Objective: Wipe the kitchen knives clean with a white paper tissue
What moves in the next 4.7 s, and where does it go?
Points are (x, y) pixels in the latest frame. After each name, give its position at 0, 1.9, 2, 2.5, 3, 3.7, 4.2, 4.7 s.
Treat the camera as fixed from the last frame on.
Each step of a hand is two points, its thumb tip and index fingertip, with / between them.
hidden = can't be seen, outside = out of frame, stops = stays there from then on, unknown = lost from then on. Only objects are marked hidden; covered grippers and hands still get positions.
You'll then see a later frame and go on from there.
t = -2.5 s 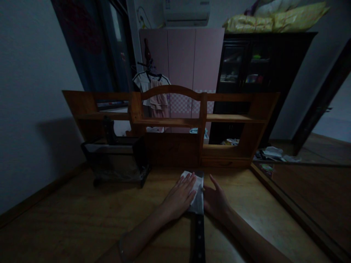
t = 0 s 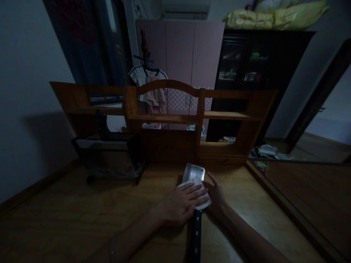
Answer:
cleaver with black handle: (196, 205) hidden (196, 206) (194, 204) (194, 204) (196, 206) (195, 206) (191, 211)
white paper tissue: (200, 198) (201, 196) (201, 196) (189, 178) (191, 181) (194, 190) (198, 183) (190, 180)
left hand: (197, 209)/(212, 200) (198, 207)/(212, 198) (198, 206)/(211, 196) (190, 190)/(197, 178) (193, 197)/(201, 184) (192, 194)/(198, 194) (196, 199)/(206, 189) (190, 189)/(198, 181)

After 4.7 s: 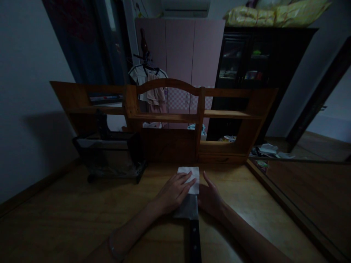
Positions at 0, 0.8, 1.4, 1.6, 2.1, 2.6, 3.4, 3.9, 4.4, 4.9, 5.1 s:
white paper tissue: (190, 179) (191, 181) (191, 182) (191, 183) (193, 183) (191, 180) (189, 181) (192, 184) (186, 180) (189, 183) (195, 190)
left hand: (190, 188)/(199, 179) (190, 187)/(195, 176) (191, 186)/(198, 176) (191, 185)/(198, 177) (193, 192)/(200, 179) (192, 188)/(197, 174) (189, 188)/(196, 175) (192, 191)/(199, 178) (186, 184)/(187, 170) (192, 191)/(196, 176) (196, 200)/(202, 183)

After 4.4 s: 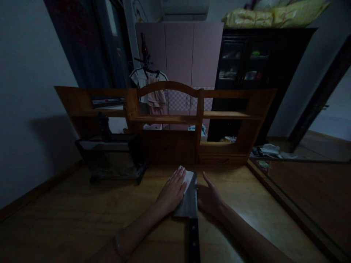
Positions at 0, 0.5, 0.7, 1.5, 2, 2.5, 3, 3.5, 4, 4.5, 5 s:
white paper tissue: (186, 180) (189, 184) (195, 191) (195, 189) (194, 187) (196, 191) (190, 183) (191, 183) (198, 191) (195, 187) (190, 182)
left hand: (186, 185)/(188, 171) (192, 192)/(196, 177) (196, 200)/(202, 184) (196, 199)/(201, 182) (195, 197)/(200, 181) (196, 202)/(203, 184) (192, 192)/(196, 177) (194, 193)/(197, 177) (198, 202)/(206, 188) (197, 197)/(203, 183) (195, 193)/(199, 178)
right hand: (202, 174)/(189, 183) (203, 173)/(189, 179) (204, 173)/(189, 179) (206, 172)/(191, 178) (208, 172)/(198, 177) (208, 172)/(196, 178) (208, 172)/(198, 180) (207, 172)/(195, 178) (206, 173)/(197, 180) (206, 172)/(195, 178) (207, 172)/(195, 175)

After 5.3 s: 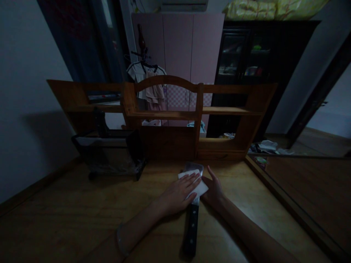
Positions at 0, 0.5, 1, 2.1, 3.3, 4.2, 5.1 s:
white paper tissue: (196, 185) (196, 187) (195, 184) (192, 186) (196, 186) (188, 184) (182, 182)
left hand: (197, 195)/(203, 179) (197, 197)/(205, 182) (195, 195)/(203, 180) (189, 196)/(198, 182) (198, 200)/(203, 181) (189, 192)/(189, 175) (188, 174)/(188, 180)
right hand: (206, 168)/(193, 172) (205, 168)/(192, 173) (206, 168)/(192, 172) (207, 168)/(196, 172) (207, 169)/(196, 174) (206, 169)/(197, 175) (199, 174)/(195, 172)

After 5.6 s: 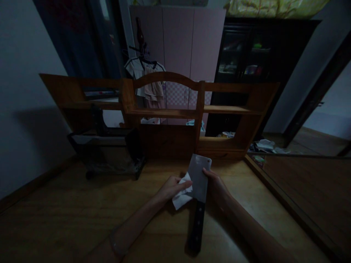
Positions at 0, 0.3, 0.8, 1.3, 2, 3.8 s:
white paper tissue: (183, 192) (184, 193) (177, 185) (178, 174) (187, 179) (202, 182)
left hand: (191, 182)/(189, 189) (191, 189)/(192, 190) (186, 177)/(185, 183) (174, 167)/(182, 167) (189, 179)/(191, 171) (197, 187)/(202, 176)

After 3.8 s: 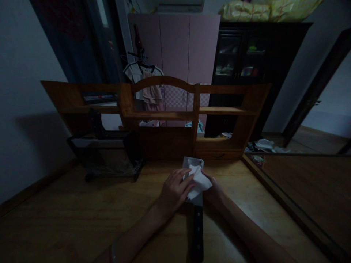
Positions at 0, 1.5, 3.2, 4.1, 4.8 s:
white paper tissue: (198, 182) (200, 194) (200, 190) (196, 185) (198, 170)
left hand: (194, 187)/(198, 176) (196, 199)/(204, 194) (196, 198)/(205, 189) (190, 190)/(200, 182) (197, 176)/(204, 170)
right hand: (199, 169)/(193, 170) (212, 166)/(195, 171) (207, 167)/(195, 171) (208, 167)/(194, 171) (210, 165)/(196, 165)

